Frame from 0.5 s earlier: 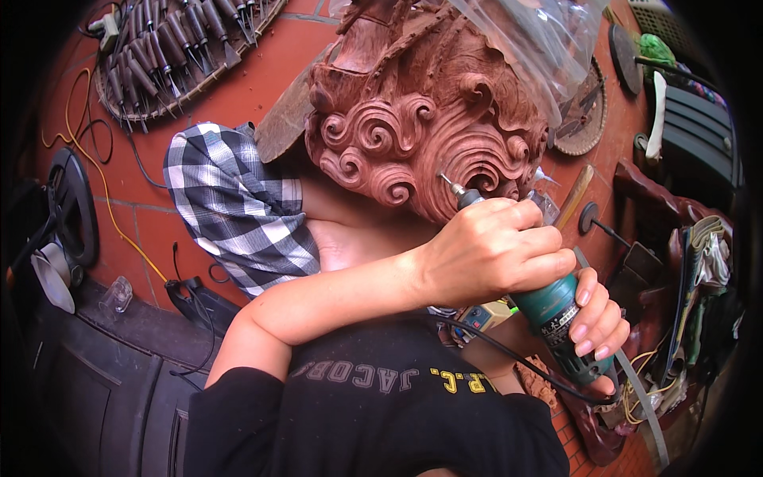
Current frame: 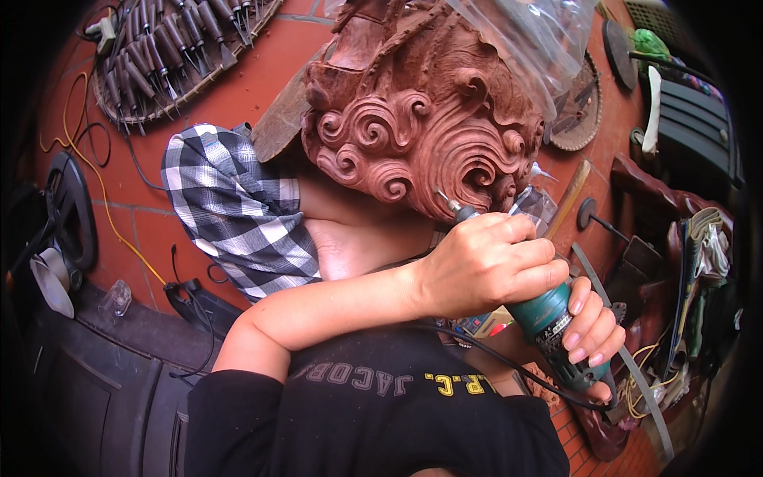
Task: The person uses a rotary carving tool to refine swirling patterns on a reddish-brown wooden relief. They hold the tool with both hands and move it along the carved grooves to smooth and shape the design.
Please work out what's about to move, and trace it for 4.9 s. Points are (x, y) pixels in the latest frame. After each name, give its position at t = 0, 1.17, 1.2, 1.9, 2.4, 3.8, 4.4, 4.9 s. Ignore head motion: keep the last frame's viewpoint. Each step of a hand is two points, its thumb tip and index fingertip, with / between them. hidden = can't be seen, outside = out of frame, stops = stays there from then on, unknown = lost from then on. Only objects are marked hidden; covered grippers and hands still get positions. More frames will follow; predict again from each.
teal rotary carving tool: (536, 309) (545, 292) (545, 293) (532, 329) (485, 363) (443, 331) (448, 344) (505, 344)
left hand: (530, 281)/(550, 270) (537, 261)/(558, 252) (536, 262)/(558, 253) (527, 303)/(548, 295) (497, 333)/(515, 342) (461, 298)/(475, 308) (463, 311)/(476, 323) (503, 316)/(523, 317)

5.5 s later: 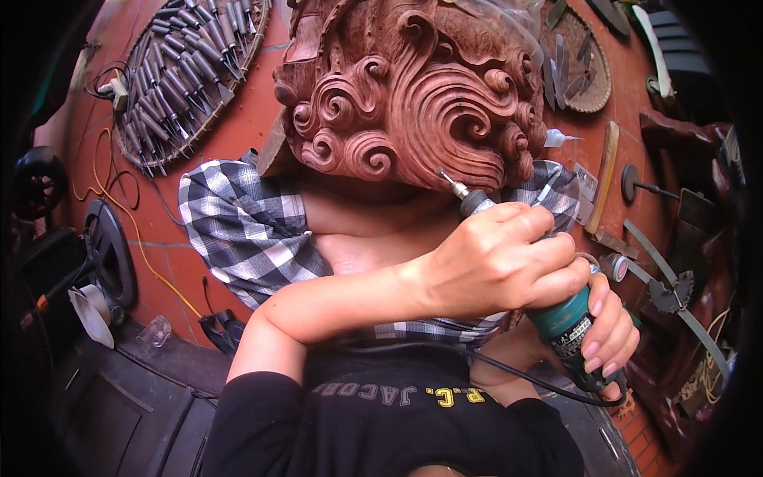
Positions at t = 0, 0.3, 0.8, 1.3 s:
left hand: (545, 276)/(569, 269) (538, 259)/(562, 252) (545, 267)/(567, 261) (554, 280)/(578, 270)

